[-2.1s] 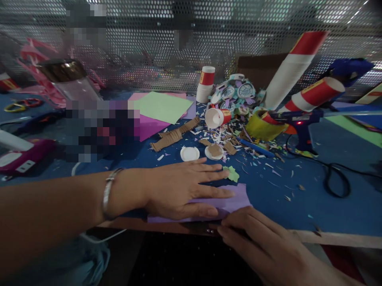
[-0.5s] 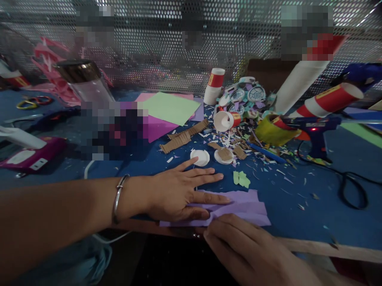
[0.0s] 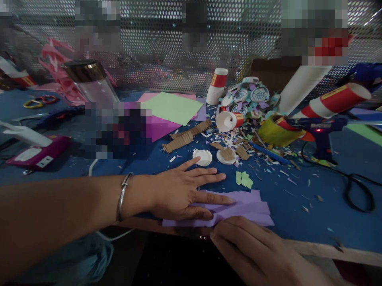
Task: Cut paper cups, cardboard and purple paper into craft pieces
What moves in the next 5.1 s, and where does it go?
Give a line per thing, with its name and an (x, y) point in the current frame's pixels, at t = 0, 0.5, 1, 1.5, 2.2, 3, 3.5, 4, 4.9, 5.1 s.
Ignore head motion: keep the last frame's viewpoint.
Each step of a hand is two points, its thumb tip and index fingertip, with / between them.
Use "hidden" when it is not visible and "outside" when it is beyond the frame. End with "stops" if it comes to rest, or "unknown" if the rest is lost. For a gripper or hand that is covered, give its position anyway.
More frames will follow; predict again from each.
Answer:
purple paper sheet: (230, 209) (228, 208) (230, 210) (229, 212) (229, 213) (234, 206) (237, 201) (235, 189) (227, 191) (228, 191)
dark thread snips: (203, 235) (204, 235) (212, 238) (214, 241) (234, 243) (249, 244) (262, 253) (251, 224) (218, 214) (217, 213)
left hand: (213, 218)/(234, 204) (212, 217)/(233, 202) (214, 218)/(234, 201) (214, 218)/(234, 201) (212, 214)/(232, 202) (204, 241)/(215, 224) (205, 211)/(205, 213) (208, 195)/(209, 198) (216, 201)/(204, 190) (215, 202)/(204, 191)
right hand: (231, 249)/(212, 243) (238, 244)/(213, 237) (255, 265)/(223, 245) (261, 275)/(224, 249) (291, 285)/(248, 259) (303, 279)/(259, 261) outside/(276, 272) (300, 254)/(263, 236) (249, 229)/(226, 222) (249, 228)/(223, 223)

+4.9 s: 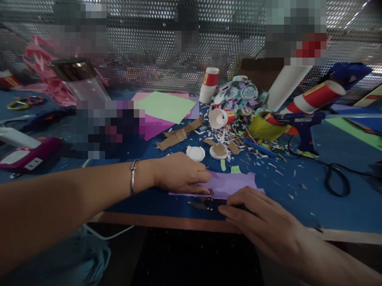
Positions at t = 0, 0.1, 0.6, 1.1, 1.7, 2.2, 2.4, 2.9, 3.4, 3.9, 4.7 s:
purple paper sheet: (220, 184) (220, 185) (219, 185) (222, 183) (224, 185) (222, 184) (223, 185) (220, 183) (221, 182) (224, 182) (209, 156)
narrow purple paper strip: hidden hidden hidden hidden hidden hidden hidden (221, 196) (227, 196) (235, 197) (213, 163)
dark thread snips: (211, 206) (210, 205) (204, 204) (194, 202) (182, 198) (179, 197) (185, 202) (195, 220) (274, 191) (266, 166) (254, 154)
left hand: (209, 194)/(198, 185) (209, 195)/(198, 186) (210, 195)/(197, 186) (208, 194)/(197, 185) (200, 188)/(196, 186) (198, 186)/(195, 185) (201, 188)/(196, 185) (208, 194)/(198, 184) (209, 199)/(205, 186) (209, 196)/(210, 192) (194, 144)/(193, 146)
right hand: (240, 218)/(218, 213) (239, 217)/(216, 213) (238, 223)/(213, 216) (222, 218)/(202, 212) (195, 213)/(184, 208) (193, 213)/(184, 210) (197, 215)/(186, 211) (222, 239)/(206, 236) (293, 195)/(286, 194) (275, 167)/(271, 167) (257, 153)/(248, 151)

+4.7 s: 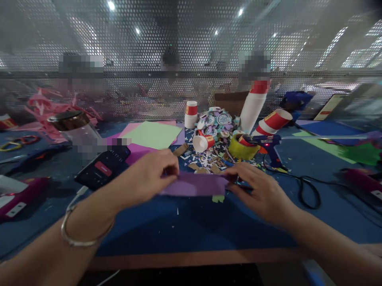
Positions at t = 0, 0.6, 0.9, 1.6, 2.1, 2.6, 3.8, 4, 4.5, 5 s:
purple paper sheet: (194, 184) (165, 149) stops
narrow purple paper strip: (194, 193) (173, 144) (186, 150) (204, 156) (206, 158) (207, 163) (204, 175) (204, 176) (204, 178) (204, 181)
left hand: (176, 176)/(176, 178) (181, 145)/(172, 147) (197, 156)/(189, 156) (204, 166)/(204, 178) (209, 174)/(206, 174) (209, 181)/(202, 172) (213, 189)/(210, 191) (211, 194)/(208, 196) (213, 197)/(199, 208) (213, 203)/(199, 211)
right hand: (230, 180)/(223, 178) (201, 162)/(194, 156) (195, 171)/(189, 169) (203, 159)/(206, 158) (205, 156)/(210, 154) (209, 154)/(215, 153) (207, 158)/(208, 160) (205, 161)/(207, 162) (205, 161)/(206, 162) (206, 160)/(207, 165)

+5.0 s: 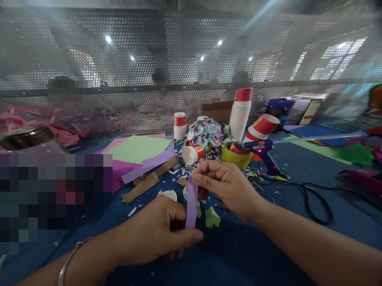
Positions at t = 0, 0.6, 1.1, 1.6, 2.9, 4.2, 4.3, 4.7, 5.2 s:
narrow purple paper strip: (192, 203) (183, 193) (178, 184) (180, 185) (188, 189) (197, 209) (196, 212) (195, 221) (192, 200)
dark thread snips: (221, 206) (221, 206) (231, 208) (228, 203) (192, 186) (197, 172) (196, 174) (200, 172) (196, 177)
left hand: (204, 234)/(187, 248) (191, 191)/(190, 190) (182, 181)/(184, 186) (186, 184)/(186, 191) (191, 186)/(194, 193) (201, 199)/(200, 206) (200, 197)/(196, 207) (200, 207)/(190, 218) (193, 189)/(190, 194)
right hand: (191, 175)/(194, 181) (209, 182)/(213, 189) (229, 204)/(232, 203) (233, 199)/(234, 200) (202, 192)/(204, 197) (187, 185)/(192, 187) (186, 187)/(194, 189) (189, 176)/(197, 186) (200, 168)/(199, 187)

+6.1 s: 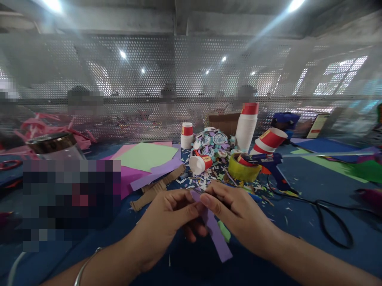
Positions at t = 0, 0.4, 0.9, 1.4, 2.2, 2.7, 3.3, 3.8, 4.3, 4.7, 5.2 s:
narrow purple paper strip: (212, 226) (213, 230) (200, 226) (196, 194) (194, 197) (190, 193) (205, 223) (210, 227) (199, 208) (190, 192) (200, 210)
dark thread snips: hidden hidden hidden hidden hidden hidden hidden hidden hidden (213, 190) (216, 181)
left hand: (210, 202)/(207, 211) (212, 204)/(206, 214) (207, 203)/(208, 209) (199, 195)/(201, 202) (197, 199)/(200, 209) (196, 194)/(196, 201) (208, 202)/(206, 205) (209, 208)/(208, 210) (198, 191)/(198, 197) (186, 183)/(187, 184) (199, 222)/(193, 218)
right hand: (202, 194)/(214, 211) (201, 196)/(213, 213) (202, 191)/(221, 211) (204, 190)/(214, 207) (205, 192)/(222, 208) (208, 184)/(226, 202) (202, 192)/(217, 210) (201, 196)/(219, 214) (204, 184)/(222, 201) (199, 198)/(209, 205) (205, 191)/(213, 197)

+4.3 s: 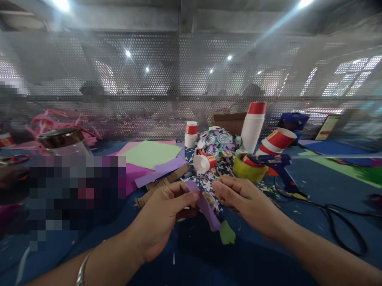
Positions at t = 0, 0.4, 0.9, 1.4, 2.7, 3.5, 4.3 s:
narrow purple paper strip: (204, 207) (195, 190) (205, 209) (199, 203) (202, 191) (199, 196) (199, 191)
dark thread snips: hidden (219, 189) (222, 180) (221, 182) (222, 188) (225, 177) (226, 179)
left hand: (203, 189)/(203, 195) (192, 181)/(193, 182) (204, 220)/(198, 216) (208, 198)/(207, 218) (205, 193)/(211, 205) (208, 192)/(213, 205) (203, 192)/(201, 201)
right hand: (210, 183)/(228, 200) (204, 196)/(214, 203) (210, 189)/(219, 196) (210, 189)/(218, 200) (218, 178)/(221, 209) (223, 168)/(228, 189) (210, 189)/(218, 194)

